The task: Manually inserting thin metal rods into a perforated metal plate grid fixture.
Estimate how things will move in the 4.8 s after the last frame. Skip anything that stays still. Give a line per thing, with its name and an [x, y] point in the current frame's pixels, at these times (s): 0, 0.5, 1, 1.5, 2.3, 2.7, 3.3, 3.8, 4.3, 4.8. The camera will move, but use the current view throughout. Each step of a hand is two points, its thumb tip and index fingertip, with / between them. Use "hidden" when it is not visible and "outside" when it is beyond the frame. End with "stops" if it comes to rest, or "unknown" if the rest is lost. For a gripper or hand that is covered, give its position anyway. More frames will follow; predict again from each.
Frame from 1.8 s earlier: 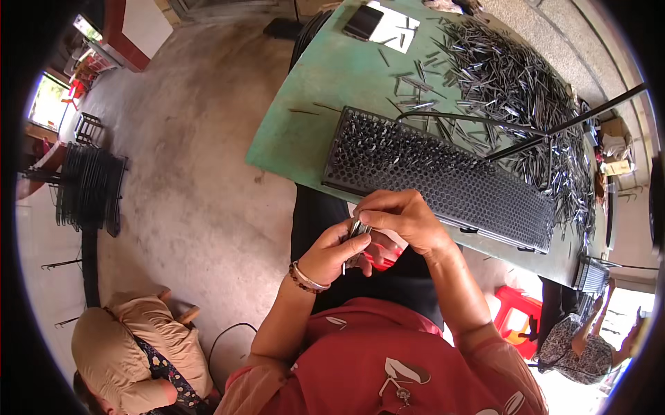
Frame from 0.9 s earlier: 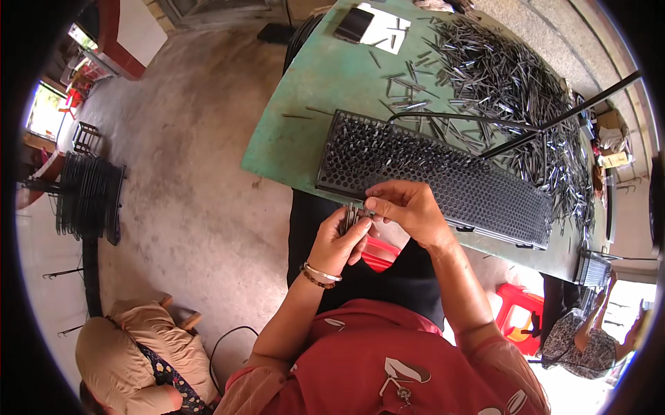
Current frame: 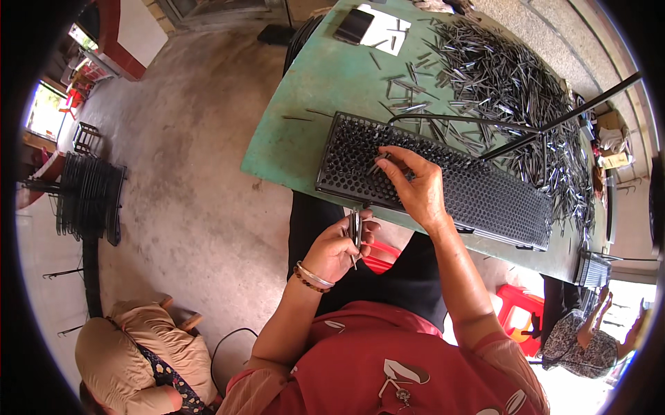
bundle of thin metal rods: [355, 232] [353, 234] [352, 234] [355, 240] [349, 233] [337, 237] [331, 232] [336, 227] [368, 219] [383, 227]
left hand: [354, 250]/[370, 214] [357, 238]/[369, 213] [358, 239]/[368, 214] [358, 244]/[369, 225] [359, 235]/[365, 215] [349, 236]/[356, 223] [339, 232]/[347, 219] [342, 226]/[351, 219] [371, 218]/[382, 208] [389, 224]/[402, 216]
right hand: [384, 165]/[384, 151] [377, 174]/[376, 158] [380, 169]/[381, 153] [377, 172]/[375, 159] [367, 219]/[368, 210] [366, 199]/[365, 194] [327, 178]/[326, 165] [353, 221]/[353, 207] [393, 252]/[385, 237] [420, 187]/[423, 170]

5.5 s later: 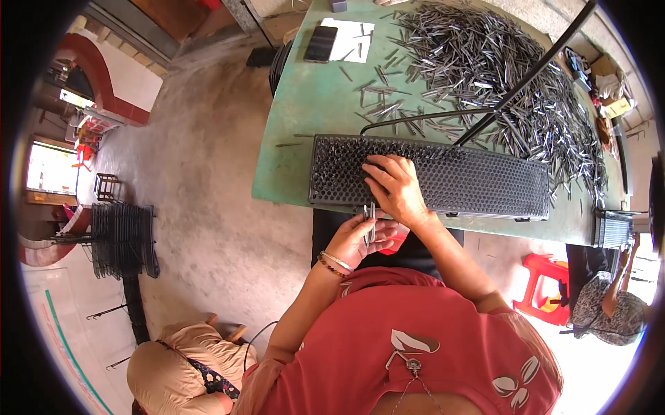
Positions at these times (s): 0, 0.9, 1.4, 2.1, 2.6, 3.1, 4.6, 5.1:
left hand: [372, 218]/[386, 214] [368, 222]/[382, 218] [368, 221]/[382, 218] [367, 225]/[382, 217] [365, 219]/[383, 215] [373, 222]/[388, 220] [374, 229]/[382, 220] [370, 231]/[379, 222]
right hand: [374, 180]/[371, 168] [363, 175]/[362, 165] [364, 173]/[364, 164] [363, 179]/[359, 167] [366, 181]/[362, 171] [377, 211]/[376, 209] [376, 176]/[374, 168] [380, 181]/[376, 169]

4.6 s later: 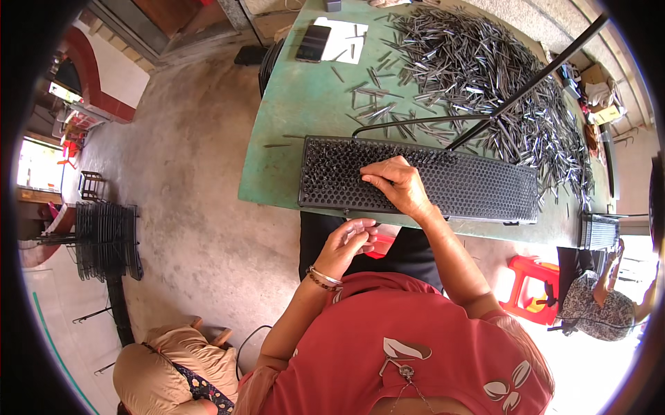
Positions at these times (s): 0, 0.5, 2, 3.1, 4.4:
bundle of thin metal rods: hidden hidden hidden [416, 87] [402, 67]
left hand: [365, 234]/[373, 224] [361, 235]/[369, 226] [423, 81]/[410, 64] [411, 97]/[406, 86] [416, 70]/[410, 65]
right hand: [368, 180]/[366, 171] [372, 184]/[369, 172] [411, 248]/[409, 248] stops

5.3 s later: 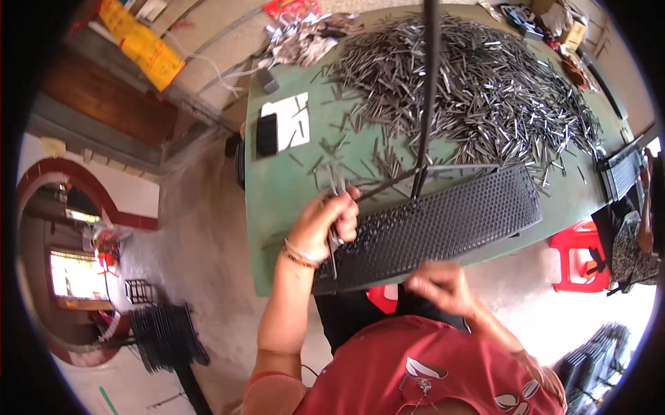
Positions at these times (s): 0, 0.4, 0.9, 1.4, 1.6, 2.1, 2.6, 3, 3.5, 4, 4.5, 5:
bundle of thin metal rods: [335, 220] [366, 303] [362, 298] [366, 298] [366, 299] [371, 325] [342, 305] [321, 304] [320, 307] [337, 309] [331, 311] [329, 316]
few thin metal rods: hidden hidden [369, 269] [356, 242] [351, 242] hidden hidden hidden hidden hidden hidden hidden
left hand: [344, 195]/[355, 198] [380, 299]/[390, 296] [374, 295]/[381, 281] [373, 290]/[381, 280] [373, 292]/[381, 283] [379, 321]/[385, 309] [343, 297]/[349, 287] [312, 289]/[316, 278] [314, 295]/[317, 288] [342, 305]/[345, 296] [341, 309]/[343, 298] [333, 308]/[339, 299]
right hand: [411, 287]/[409, 283] [364, 271]/[365, 273] [365, 246]/[365, 250] [354, 240]/[357, 232] [353, 244]/[355, 234] [353, 253]/[348, 245] [357, 249]/[353, 239] [356, 286]/[341, 280] [345, 320]/[340, 315] [333, 266]/[327, 257] [329, 292]/[330, 284] [311, 276]/[310, 265]

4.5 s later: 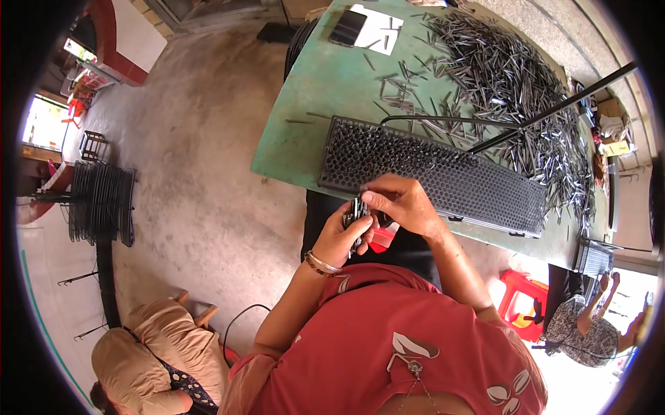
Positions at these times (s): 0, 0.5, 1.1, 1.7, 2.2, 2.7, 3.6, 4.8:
bundle of thin metal rods: [355, 218] [338, 225] [333, 223] [335, 223] [330, 220] [338, 221] [340, 223] [353, 220]
left hand: [368, 219]/[371, 209] [350, 218]/[357, 211] [348, 222]/[350, 212] [347, 221]/[354, 214] [340, 211]/[344, 208] [346, 210]/[346, 206] [349, 217]/[352, 213] [365, 222]/[371, 216]
right hand: [371, 194]/[370, 187] [356, 167]/[358, 157] [337, 173]/[336, 161] [344, 167]/[346, 154] [346, 181]/[345, 168] [332, 169]/[332, 164] [340, 174]/[337, 166] [367, 176]/[366, 178]

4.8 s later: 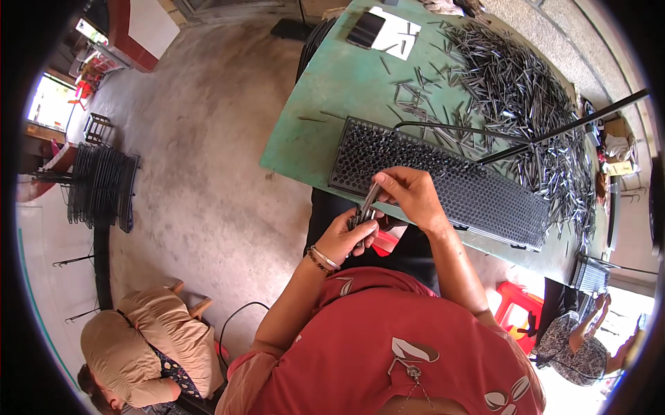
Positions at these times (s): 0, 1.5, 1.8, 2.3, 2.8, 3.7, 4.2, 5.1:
few thin metal rods: hidden hidden hidden hidden [378, 193] [378, 173] hidden hidden
left hand: [373, 225]/[379, 219] [363, 216]/[364, 213] [360, 215]/[364, 211] [361, 214]/[367, 210] [362, 211]/[369, 207] unknown
right hand: [379, 179]/[376, 181] [369, 169]/[371, 161] [367, 172]/[370, 163] [366, 202]/[371, 193] [380, 185]/[380, 182] [375, 176]/[378, 165] [375, 180]/[368, 164] [381, 178]/[379, 164]

